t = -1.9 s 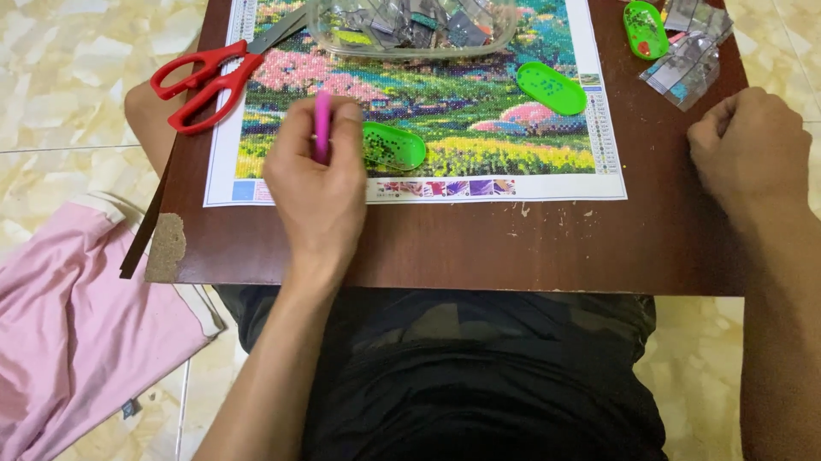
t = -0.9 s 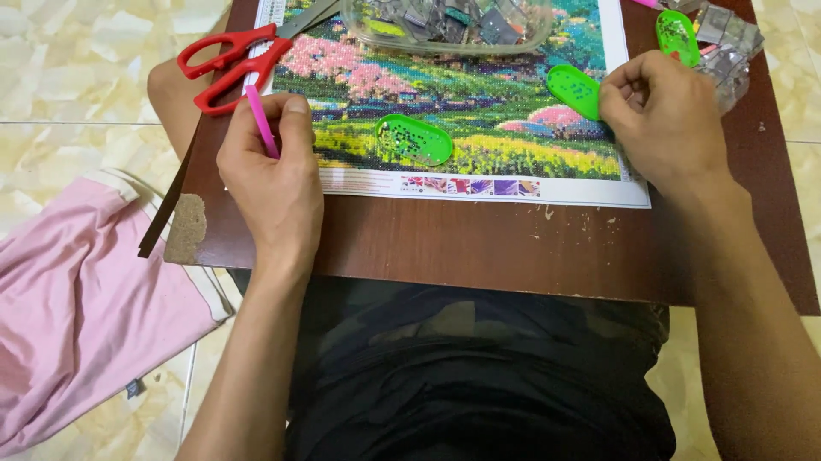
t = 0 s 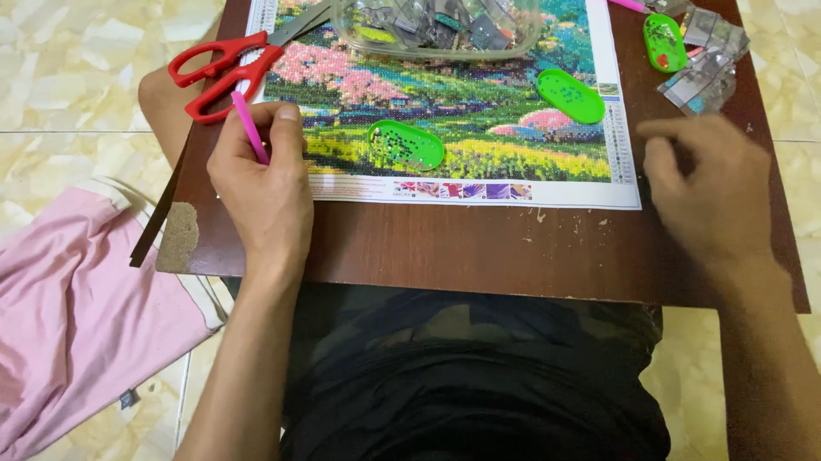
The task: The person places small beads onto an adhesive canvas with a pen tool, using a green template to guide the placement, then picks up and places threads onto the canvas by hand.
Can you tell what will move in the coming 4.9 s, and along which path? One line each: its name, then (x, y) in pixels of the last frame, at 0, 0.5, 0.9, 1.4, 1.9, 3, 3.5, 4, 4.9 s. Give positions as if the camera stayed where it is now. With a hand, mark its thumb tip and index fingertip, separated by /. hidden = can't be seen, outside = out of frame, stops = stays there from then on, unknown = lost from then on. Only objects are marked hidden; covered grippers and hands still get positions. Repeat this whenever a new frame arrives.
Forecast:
pink applicator pen: (250, 127) (251, 127) (248, 123) (247, 123) (217, 117) stops
left hand: (287, 113)/(295, 117) (289, 113)/(296, 117) (288, 112)/(294, 114) (285, 115)/(291, 115) (257, 108)/(267, 109) (255, 112)/(268, 115) stops
right hand: (663, 145)/(650, 130) (656, 204)/(644, 173) (650, 189)/(643, 161) (523, 63)/(516, 44) (508, 57)/(508, 47) (510, 64)/(513, 51) (507, 68)/(518, 49) (508, 67)/(519, 59) (517, 51)/(519, 39)

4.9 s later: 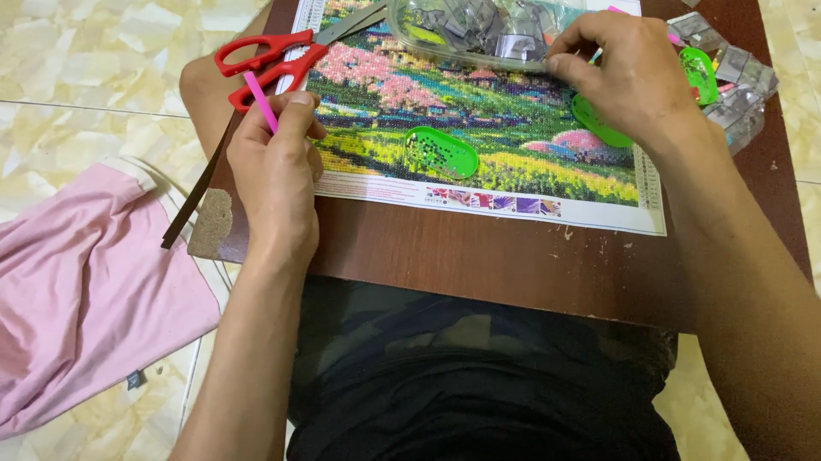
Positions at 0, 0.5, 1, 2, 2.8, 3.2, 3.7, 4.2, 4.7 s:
right hand: (556, 63)/(559, 51) (558, 34)/(566, 42) (560, 40)/(561, 33) (518, 165)/(502, 134) (498, 110)/(465, 80) (454, 93)/(418, 84) (480, 86)/(447, 70) (459, 84)/(423, 70) (457, 84)/(420, 69)

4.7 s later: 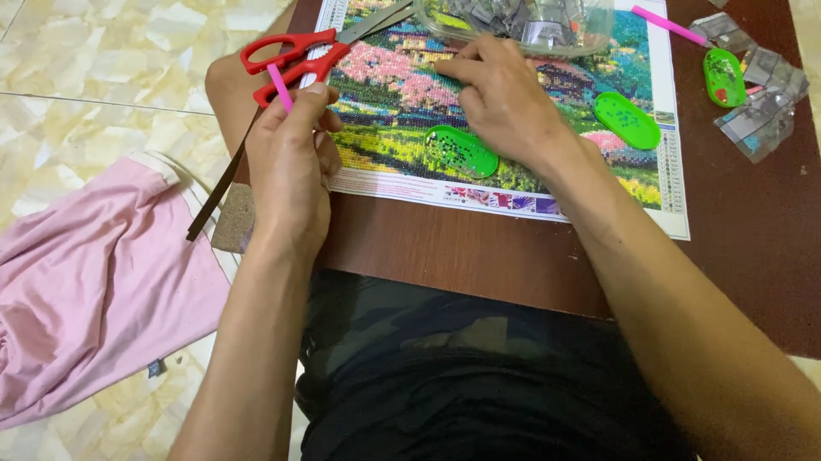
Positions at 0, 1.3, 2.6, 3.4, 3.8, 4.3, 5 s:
pink applicator pen: (281, 90) (367, 34) (374, 37) (392, 45) stops
left hand: (312, 88)/(334, 95) (379, 16)/(393, 39) (390, 21)/(396, 40) (411, 33)/(413, 56) (413, 34)/(414, 58) (414, 34)/(415, 63) (409, 30)/(411, 65)
right hand: (474, 83)/(437, 67) (469, 72)/(466, 69) (476, 78)/(448, 64) (488, 74)/(462, 61) stops

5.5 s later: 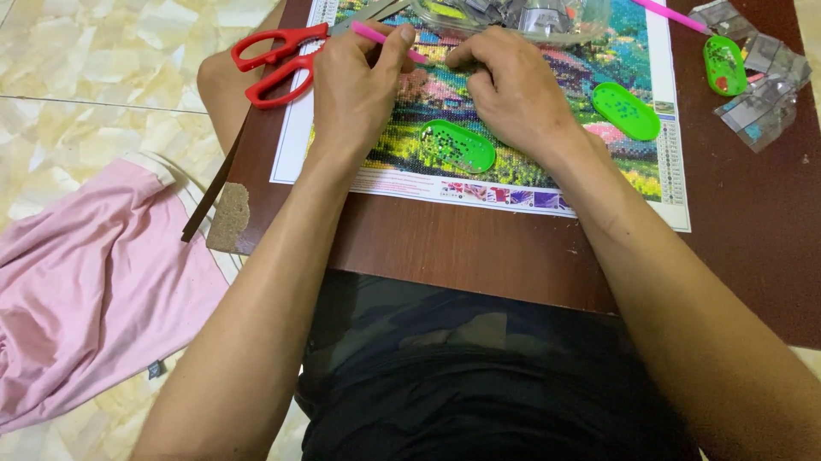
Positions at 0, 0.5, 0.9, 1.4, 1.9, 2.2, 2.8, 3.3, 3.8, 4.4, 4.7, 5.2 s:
pink applicator pen: (386, 41) (384, 42) (384, 42) (384, 42) (365, 36) (362, 38) (383, 45) (385, 45) (369, 37) (372, 44) (377, 44) (388, 45)
left hand: (407, 29)/(408, 46) (403, 30)/(404, 53) (406, 30)/(407, 53) (403, 30)/(407, 51) (379, 20)/(389, 41) (378, 25)/(388, 47) (402, 34)/(406, 56) (402, 35)/(405, 53) (386, 23)/(396, 53) (390, 33)/(394, 50) (396, 32)/(401, 60) (408, 33)/(411, 47)
right hand: (481, 72)/(454, 65) (481, 71)/(456, 63) (482, 73)/(453, 64) (472, 75)/(444, 59) (458, 72)/(436, 61) (458, 78)/(434, 63) (480, 85)/(449, 58) (478, 82)/(450, 62) (465, 75)/(441, 64) (450, 82)/(439, 69) (479, 77)/(451, 60) (480, 80)/(455, 60)

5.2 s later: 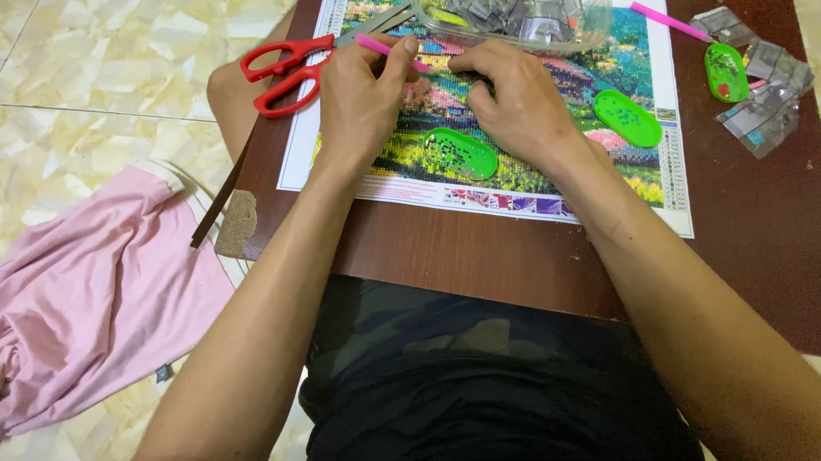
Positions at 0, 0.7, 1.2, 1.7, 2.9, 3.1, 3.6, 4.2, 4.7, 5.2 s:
pink applicator pen: (391, 53) (388, 52) (389, 52) (388, 53) (372, 50) (370, 50) (372, 52) (364, 45) stops
clear plastic container of bead bags: (514, 17) (514, 17) (514, 17) (514, 17) (514, 17) (514, 17) (514, 17) (512, 12) (526, 12) (538, 23)
left hand: (410, 41)/(413, 54) (405, 41)/(409, 61) (407, 42)/(410, 60) (405, 41)/(409, 57) (387, 35)/(396, 64) (385, 35)/(396, 67) (388, 37)/(397, 71) (376, 26)/(391, 68) stops
right hand: (482, 87)/(457, 66) (481, 86)/(456, 65) (483, 84)/(457, 63) (482, 86)/(456, 66) (460, 79)/(443, 71) (449, 78)/(441, 71) (572, 36)/(568, 25) (555, 65)/(575, 43) (554, 60)/(569, 54) (555, 88)/(561, 77)

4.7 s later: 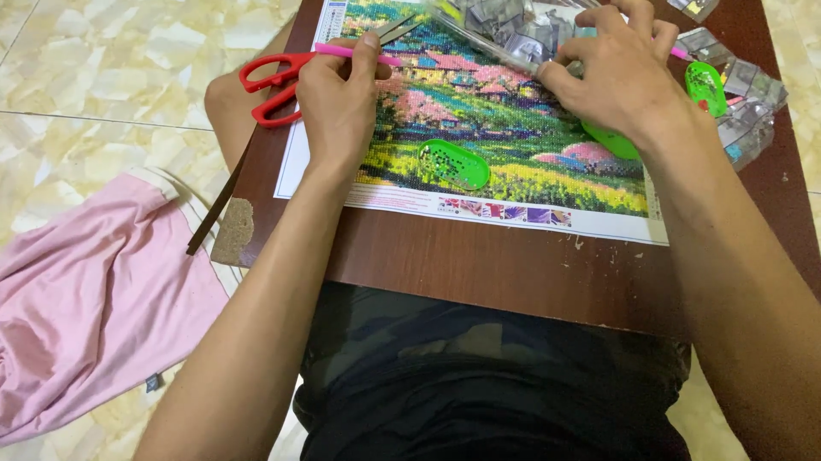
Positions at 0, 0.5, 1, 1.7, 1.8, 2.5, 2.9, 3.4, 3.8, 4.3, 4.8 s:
pink applicator pen: (358, 55) (356, 55) (356, 55) (357, 56) (359, 56) (358, 53) (357, 51) (350, 47) (339, 43) (400, 73) (429, 95)
clear plastic container of bead bags: (516, 26) (526, 37) (527, 38) (532, 47) stops
green tray with dark beads: (454, 164) (454, 164) (454, 164) (454, 164) (454, 164) (454, 164) (454, 164) (454, 164) (454, 152) (449, 115) (452, 115)
left hand: (370, 37)/(387, 78) (370, 38)/(385, 79) (370, 38)/(383, 77) (372, 38)/(385, 77) (372, 38)/(387, 77) (371, 36)/(384, 75) (370, 35)/(388, 75) (358, 29)/(379, 63) (342, 28)/(368, 42) (422, 61)/(429, 71) (448, 88)/(445, 94)
right hand: (543, 71)/(557, 66) (544, 98)/(550, 87) (549, 93)/(553, 87) (513, 80)/(527, 92) (477, 124)/(489, 132) (475, 174)/(482, 171) (489, 156)/(489, 152) (451, 199)/(480, 131) (458, 171)/(469, 112) (457, 137)/(477, 66) (454, 137)/(477, 64)

